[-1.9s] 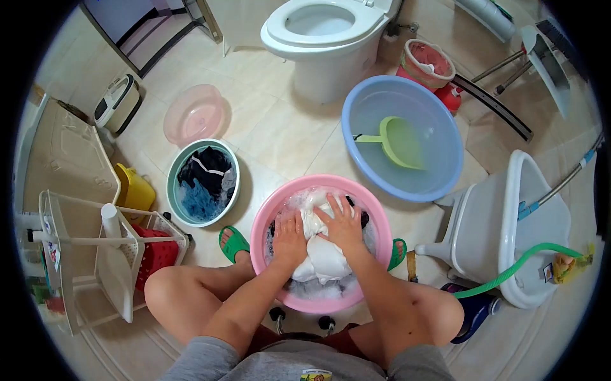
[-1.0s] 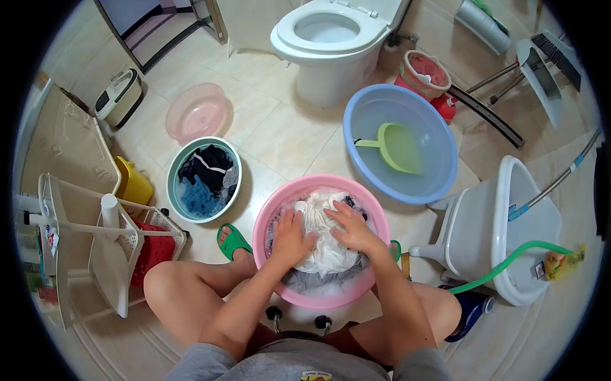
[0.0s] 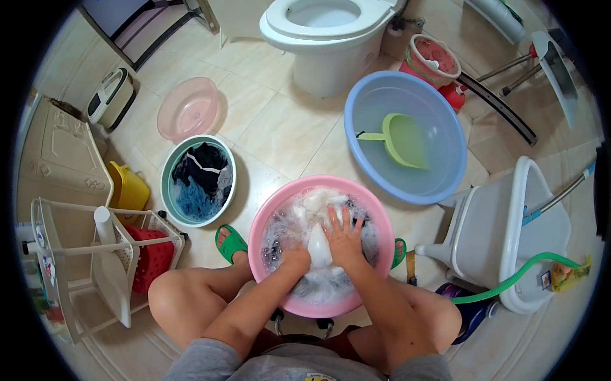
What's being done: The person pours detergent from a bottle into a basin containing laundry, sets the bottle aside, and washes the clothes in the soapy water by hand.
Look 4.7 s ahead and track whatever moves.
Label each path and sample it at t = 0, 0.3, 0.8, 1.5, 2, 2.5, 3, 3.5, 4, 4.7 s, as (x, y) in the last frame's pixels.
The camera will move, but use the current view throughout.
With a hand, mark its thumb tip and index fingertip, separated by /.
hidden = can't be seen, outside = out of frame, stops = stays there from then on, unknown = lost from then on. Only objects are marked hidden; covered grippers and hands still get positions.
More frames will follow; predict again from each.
white garment with black parts: (319, 236) (318, 235) (316, 240) (322, 259) (314, 252) (320, 262) (326, 245) (324, 240) (323, 242) (316, 249)
left hand: (307, 265)/(302, 255) (303, 262)/(305, 258) (301, 245)/(286, 220) (254, 233)/(271, 225) (284, 244)/(281, 236) (287, 253)/(293, 243) (292, 229)/(302, 237) (315, 236)/(327, 241) (312, 237)/(325, 239) (282, 224)/(292, 220)
right hand: (330, 255)/(322, 223) (331, 250)/(324, 227) (330, 238)/(328, 238) (386, 237)/(382, 234) (339, 245)/(347, 239) (346, 264)/(355, 239) (280, 280)/(284, 270) (316, 230)/(317, 240) (317, 231)/(318, 238) (341, 213)/(342, 212)

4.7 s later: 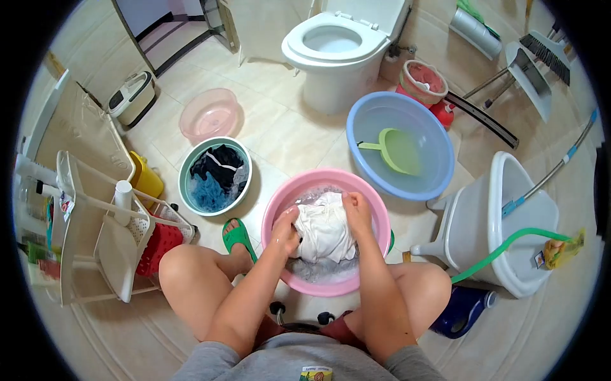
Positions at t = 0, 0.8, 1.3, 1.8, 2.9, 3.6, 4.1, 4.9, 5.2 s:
white garment with black parts: (323, 230) (287, 236) (291, 226) (288, 223) (289, 222) (295, 229) (299, 226) (301, 235) (295, 232)
left hand: (294, 206)/(302, 205) (267, 230)/(263, 227) (269, 226)/(280, 226) (263, 210)/(249, 212) (262, 212)/(260, 211) (254, 218)/(261, 213) (274, 214)/(285, 216) (275, 212)/(281, 209) (261, 215)/(265, 218)
right hand: (344, 195)/(345, 198) (289, 225)/(298, 210) (264, 248)/(269, 237) (280, 201)/(288, 186) (299, 199)/(292, 182) (271, 269)/(267, 249) (269, 251)/(272, 246) (295, 195)/(297, 199) (265, 265)/(265, 260)

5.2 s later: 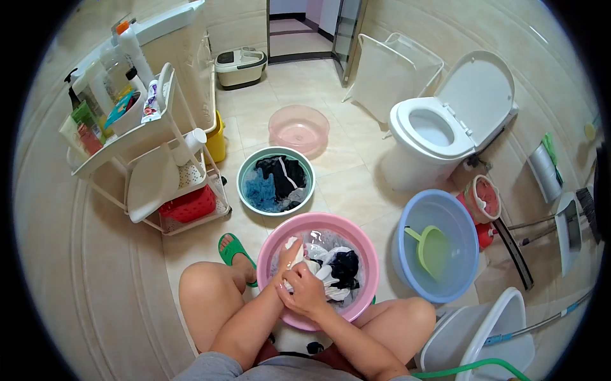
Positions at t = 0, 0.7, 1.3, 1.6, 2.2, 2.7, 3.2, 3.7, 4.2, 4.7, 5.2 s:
white garment with black parts: (323, 268) (318, 268) (314, 263) (312, 265) (321, 274) (316, 271) (311, 266) (311, 271) (312, 272) (320, 259) (323, 265)
left hand: (301, 237)/(302, 242) (316, 256)/(320, 261) (276, 226)/(293, 225) (279, 229)/(289, 227) (309, 255)/(318, 259) (304, 240)/(316, 244) (292, 250)/(277, 245) (303, 262)/(296, 261) (296, 256)/(293, 255) (299, 237)/(305, 228) (293, 236)/(309, 242)
right hand: (287, 278)/(290, 274) (322, 248)/(323, 253) (349, 232)/(337, 239) (328, 254)/(330, 247) (316, 254)/(317, 257) (333, 239)/(332, 245) (317, 250)/(328, 236) (308, 251)/(317, 247) (313, 252)/(316, 241) (337, 247)/(333, 230) (310, 269)/(309, 258)

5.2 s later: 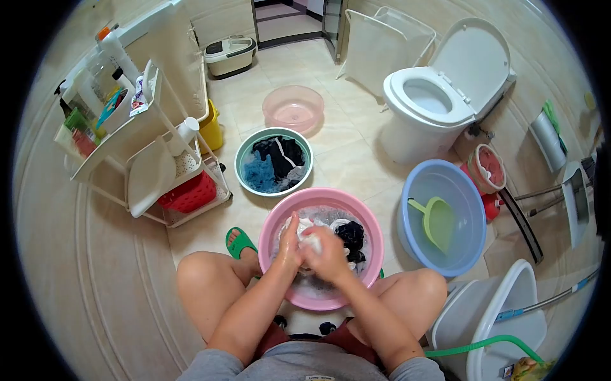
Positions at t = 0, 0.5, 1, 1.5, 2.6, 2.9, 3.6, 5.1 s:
left hand: (292, 213)/(308, 218) (304, 223)/(313, 230) (303, 228)/(309, 233) (315, 227)/(325, 233) (313, 249)/(316, 234) (293, 223)/(299, 211) (284, 211)/(292, 215) (299, 227)/(280, 223)
right hand: (308, 245)/(306, 233) (302, 237)/(306, 242) (299, 236)/(303, 242) (319, 220)/(321, 229) (344, 228)/(335, 219) (333, 247)/(333, 230) (297, 257)/(295, 243) (327, 221)/(339, 215)

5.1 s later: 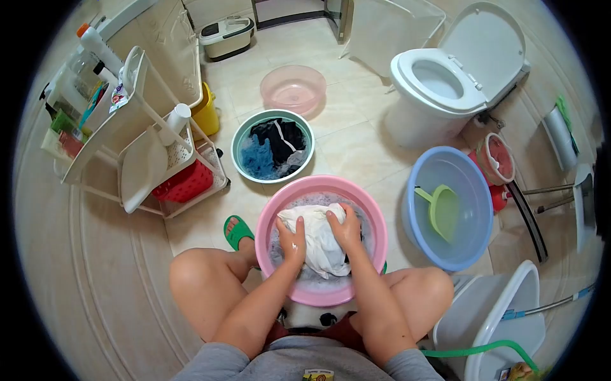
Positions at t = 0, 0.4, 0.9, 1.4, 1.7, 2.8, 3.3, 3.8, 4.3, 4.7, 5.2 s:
white garment with black parts: (318, 235) (319, 235) (320, 236) (319, 231) (322, 233) (329, 237) (332, 239) (323, 244) (323, 245) (321, 237) (322, 246)
left hand: (299, 219)/(279, 214) (303, 218)/(283, 214) (307, 219)/(289, 210) (298, 214)/(292, 209) (288, 210)/(293, 204) (304, 215)/(309, 227) (318, 232)/(322, 234) (315, 227)/(324, 230) (302, 209)/(315, 215) (278, 203)/(291, 205) (299, 251)/(299, 253)
right hand: (329, 213)/(341, 205) (325, 211)/(341, 205) (333, 214)/(338, 207) (340, 207)/(343, 201) (349, 204)/(345, 202) (302, 240)/(306, 243) (302, 238)/(309, 242) (321, 220)/(324, 228) (343, 210)/(342, 217) (353, 212)/(349, 213) (352, 240)/(357, 244)

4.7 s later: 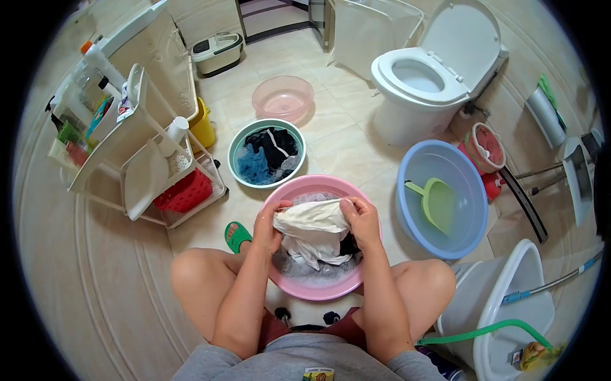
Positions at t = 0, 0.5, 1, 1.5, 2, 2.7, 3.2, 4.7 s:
white garment with black parts: (313, 229) (317, 240) (313, 244) (316, 232) (295, 219) (334, 222) (304, 218) (314, 223)
left hand: (272, 199)/(284, 201) (295, 246)/(296, 249) (300, 241)/(300, 230) (294, 207)/(294, 202) (247, 180)/(254, 180) (282, 213)/(282, 201) (245, 185)/(261, 182) (287, 205)/(275, 202)
right hand: (341, 202)/(339, 204) (345, 233)/(351, 237) (332, 232)/(336, 228) (353, 203)/(357, 201) (312, 248)/(319, 237) (406, 188)/(400, 185) (339, 219)/(343, 205) (335, 185)/(332, 193)

